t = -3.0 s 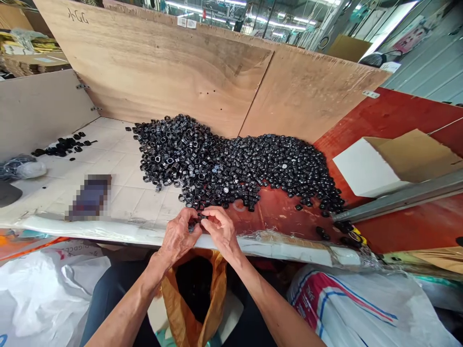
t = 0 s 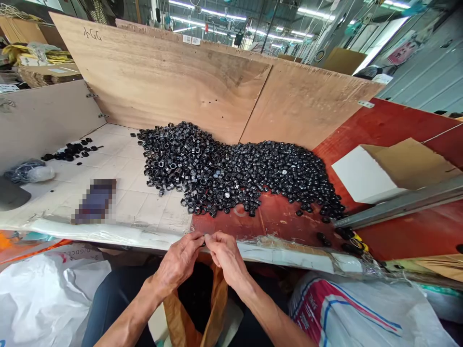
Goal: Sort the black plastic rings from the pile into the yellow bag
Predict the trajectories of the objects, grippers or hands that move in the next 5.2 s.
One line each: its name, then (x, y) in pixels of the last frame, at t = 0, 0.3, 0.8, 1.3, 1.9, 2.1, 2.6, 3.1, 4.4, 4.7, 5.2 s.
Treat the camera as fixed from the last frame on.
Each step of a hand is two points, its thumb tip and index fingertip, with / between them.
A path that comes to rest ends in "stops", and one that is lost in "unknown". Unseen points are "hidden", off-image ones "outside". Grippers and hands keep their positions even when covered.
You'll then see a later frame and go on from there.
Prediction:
black plastic ring: hidden hidden hidden hidden (207, 221) (209, 222) (212, 222) (212, 223) (211, 232) hidden hidden
left hand: (196, 247)/(207, 241) (198, 251)/(203, 246) (212, 223)/(214, 217) (208, 218)/(203, 223) (206, 223)/(209, 219) (207, 225)/(209, 218) (212, 227)/(212, 222) (212, 228)/(213, 222) (208, 236)/(212, 232) (205, 227)/(199, 230) (206, 223)/(203, 214)
right hand: (205, 234)/(210, 250) (204, 242)/(203, 248) (228, 216)/(227, 208) (221, 220)/(219, 218) (219, 223)/(219, 219) (218, 224)/(211, 217) (216, 225)/(214, 220) (216, 224)/(215, 221) (215, 234)/(216, 236) (248, 217)/(258, 206) (224, 214)/(225, 200)

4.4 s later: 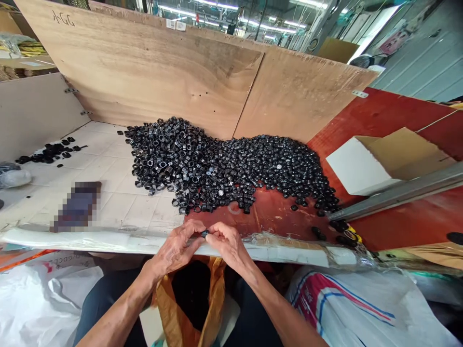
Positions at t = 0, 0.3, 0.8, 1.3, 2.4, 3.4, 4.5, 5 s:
left hand: (199, 238)/(204, 233) (197, 229)/(191, 232) (199, 223)/(195, 214) (198, 224)/(202, 219) (199, 227)/(202, 222) (205, 229)/(207, 217) (205, 229)/(207, 222) (205, 230)/(205, 224)
right hand: (208, 235)/(209, 236) (242, 214)/(251, 202) (217, 213)/(218, 199) (207, 227)/(204, 225) (214, 227)/(211, 227) (216, 218)/(220, 217) (211, 225)/(208, 219) (211, 222)/(213, 232)

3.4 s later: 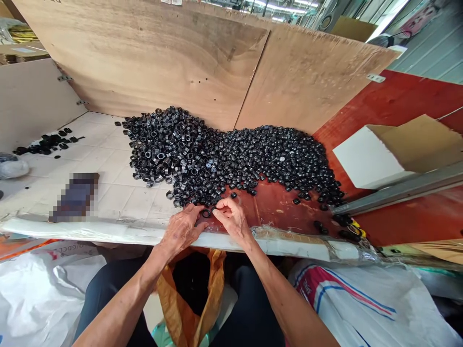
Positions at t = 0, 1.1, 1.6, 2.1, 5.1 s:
right hand: (215, 211)/(218, 210) (210, 217)/(206, 212) (209, 215)/(211, 224) (208, 219)/(214, 226) unknown

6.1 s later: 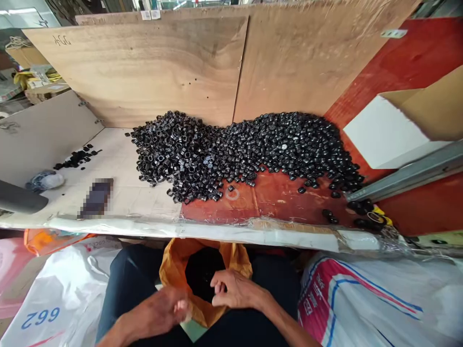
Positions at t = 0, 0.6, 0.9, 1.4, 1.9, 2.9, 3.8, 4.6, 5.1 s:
left hand: (185, 298)/(177, 305) (189, 206)/(188, 199) (188, 210)/(189, 204) (187, 210)/(191, 202) (186, 209)/(187, 204) (186, 210)/(188, 205) (184, 208)/(186, 203) (185, 212)/(188, 210) (182, 219)/(182, 219)
right hand: (218, 302)/(213, 291) (216, 204)/(214, 198) (212, 209)/(209, 204) (192, 205)/(196, 205) (190, 206)/(190, 203) (190, 206)/(192, 210) (187, 208)/(193, 215) (189, 209)/(191, 212) (197, 210)/(197, 209)

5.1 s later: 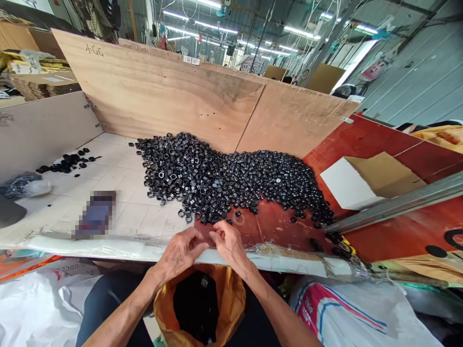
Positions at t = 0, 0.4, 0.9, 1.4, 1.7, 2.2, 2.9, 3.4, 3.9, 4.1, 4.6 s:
black plastic ring: hidden hidden (201, 226) (199, 230) (200, 228) (201, 229) (199, 228) (200, 228) (198, 228) (198, 228) (201, 238)
left hand: (200, 243)/(199, 243) (194, 227)/(195, 218) (201, 232)/(201, 223) (198, 234)/(202, 225) (200, 232)/(200, 227) (200, 233)/(200, 227) (199, 232)/(195, 231) (200, 233)/(201, 227) (199, 232)/(199, 226) (199, 232)/(199, 226) (200, 241)/(202, 235)
right hand: (212, 233)/(212, 233) (207, 226)/(203, 226) (216, 229)/(214, 220) (212, 231)/(210, 229) (207, 234)/(205, 226) (204, 231)/(205, 228) (201, 233)/(201, 229) (203, 231)/(202, 228) (204, 232)/(203, 239) (202, 234)/(204, 243) (213, 237)/(214, 237)

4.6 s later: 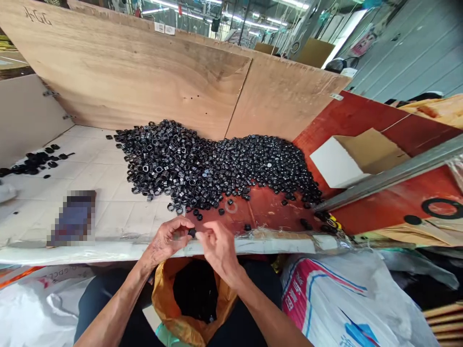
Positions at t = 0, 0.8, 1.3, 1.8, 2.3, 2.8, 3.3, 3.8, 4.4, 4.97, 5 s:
black plastic ring: hidden hidden (184, 217) (192, 220) (193, 225) (191, 221) (191, 220) (192, 222) hidden hidden hidden
left hand: (191, 235)/(193, 228) (181, 216)/(178, 212) (187, 218)/(185, 213) (193, 225)/(192, 218) (193, 228)/(196, 222) (192, 226)/(192, 220) (191, 226)/(193, 219) (192, 226)/(193, 219) (193, 232)/(193, 237) (189, 221)/(191, 213) (189, 221)/(192, 214)
right hand: (204, 229)/(206, 229) (197, 223)/(194, 220) (197, 222)/(191, 214) (196, 222)/(194, 217) (196, 218)/(196, 228) (196, 221)/(198, 232) (197, 223)/(196, 226) (196, 222)/(195, 221) (207, 234)/(209, 236) (209, 221)/(206, 217) (208, 222)/(205, 217)

